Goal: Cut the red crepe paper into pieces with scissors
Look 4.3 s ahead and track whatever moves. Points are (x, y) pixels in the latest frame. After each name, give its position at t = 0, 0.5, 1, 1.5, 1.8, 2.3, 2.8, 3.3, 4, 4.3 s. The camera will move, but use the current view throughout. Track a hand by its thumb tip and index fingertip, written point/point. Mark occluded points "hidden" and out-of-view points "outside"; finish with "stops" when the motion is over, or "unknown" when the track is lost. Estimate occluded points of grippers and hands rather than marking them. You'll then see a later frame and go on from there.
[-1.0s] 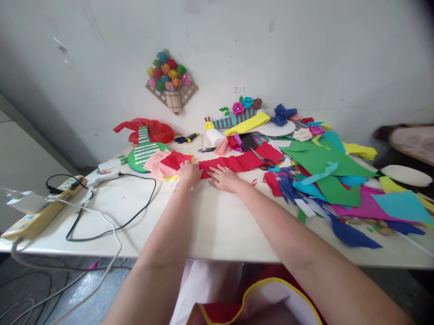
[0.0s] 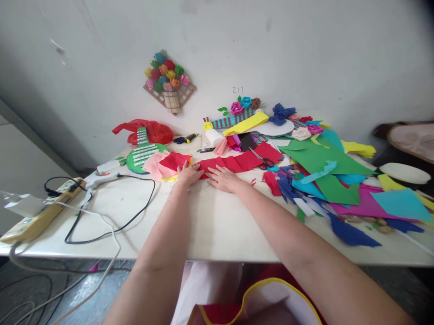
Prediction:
red crepe paper strip: (227, 164) (227, 164) (226, 166) (222, 166) (219, 164) (214, 167) (214, 160) (215, 163) (217, 165) (216, 162)
left hand: (202, 172)/(203, 166) (203, 172)/(202, 163) (207, 172)/(207, 165) (207, 172)/(208, 165) (206, 164)/(207, 160) unknown

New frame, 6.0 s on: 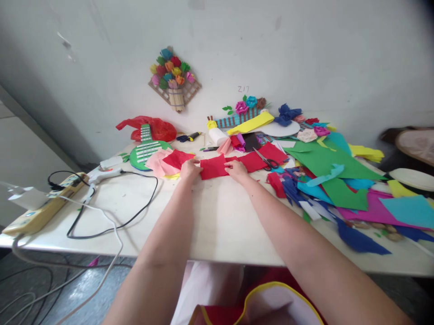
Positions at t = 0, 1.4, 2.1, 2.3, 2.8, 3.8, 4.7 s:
red crepe paper strip: (220, 166) (221, 166) (221, 166) (222, 166) (223, 166) (230, 164) (231, 165)
right hand: (226, 169)/(223, 165) (228, 169)/(224, 166) (227, 169)/(224, 166) (227, 169)/(225, 166) (227, 169)/(224, 167) (206, 181)/(204, 174) (206, 181)/(205, 173)

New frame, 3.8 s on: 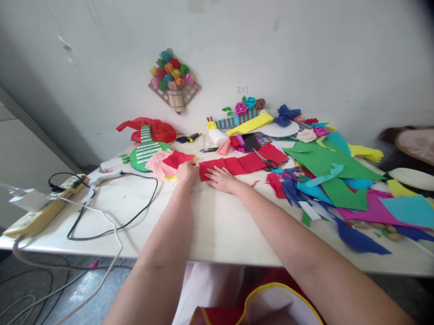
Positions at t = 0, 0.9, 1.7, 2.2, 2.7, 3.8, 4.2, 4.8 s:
left hand: (198, 167)/(195, 165) (204, 169)/(204, 162) (204, 170)/(203, 164) (217, 165)/(217, 161) (223, 171)/(223, 164) (222, 171)/(223, 164) (222, 171)/(222, 164) (206, 164)/(196, 164)
right hand: (206, 182)/(204, 175) (206, 182)/(205, 174) (217, 173)/(218, 166) (217, 174)/(218, 167) (232, 167)/(228, 163) (226, 171)/(222, 166) stops

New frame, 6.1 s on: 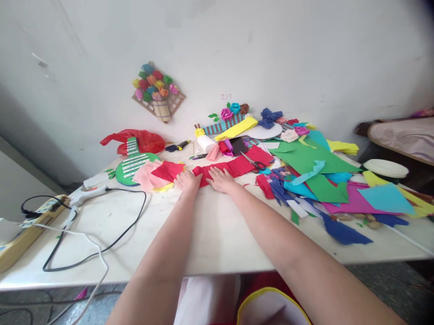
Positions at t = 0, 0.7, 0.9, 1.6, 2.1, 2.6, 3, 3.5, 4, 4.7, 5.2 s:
red crepe paper strip: (223, 168) (232, 166) (233, 166) (233, 167) (234, 167) (235, 166) (228, 169) (228, 168) (233, 166) stops
right hand: (207, 179)/(209, 171) (207, 179)/(208, 171) (208, 180)/(209, 170) (211, 180)/(211, 169) (212, 180)/(213, 169) (212, 180)/(212, 170) (226, 172)/(225, 168) (239, 162)/(237, 161) (250, 161)/(248, 155) (253, 165)/(257, 162) (256, 164)/(256, 161)

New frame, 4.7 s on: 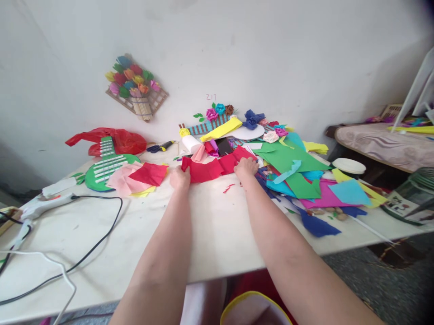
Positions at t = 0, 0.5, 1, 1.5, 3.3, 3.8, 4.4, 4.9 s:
right hand: (238, 166)/(242, 162) (241, 165)/(241, 162) (237, 168)/(238, 163) (239, 167)/(239, 163) (242, 162)/(242, 159) (240, 162)/(237, 159) (247, 159)/(246, 154) (240, 155)/(242, 146)

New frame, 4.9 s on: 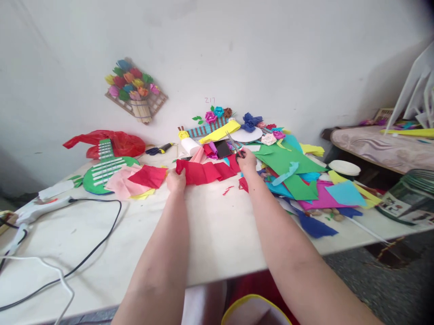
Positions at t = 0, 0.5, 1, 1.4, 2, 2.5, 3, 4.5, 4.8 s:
red crepe paper strip: (212, 172) (207, 171) (202, 170) (197, 167) stops
dark-handled scissors: (237, 150) (212, 166) (213, 167) (201, 169) (206, 170) (211, 167) (213, 173) (212, 181) (207, 180)
right hand: (238, 158)/(241, 148) (207, 162)/(206, 166) (206, 166)/(210, 168) (195, 166)/(197, 170) (198, 167)/(202, 171) (204, 166)/(206, 168) (208, 169)/(211, 177) (206, 176)/(209, 187) (200, 174)/(205, 184)

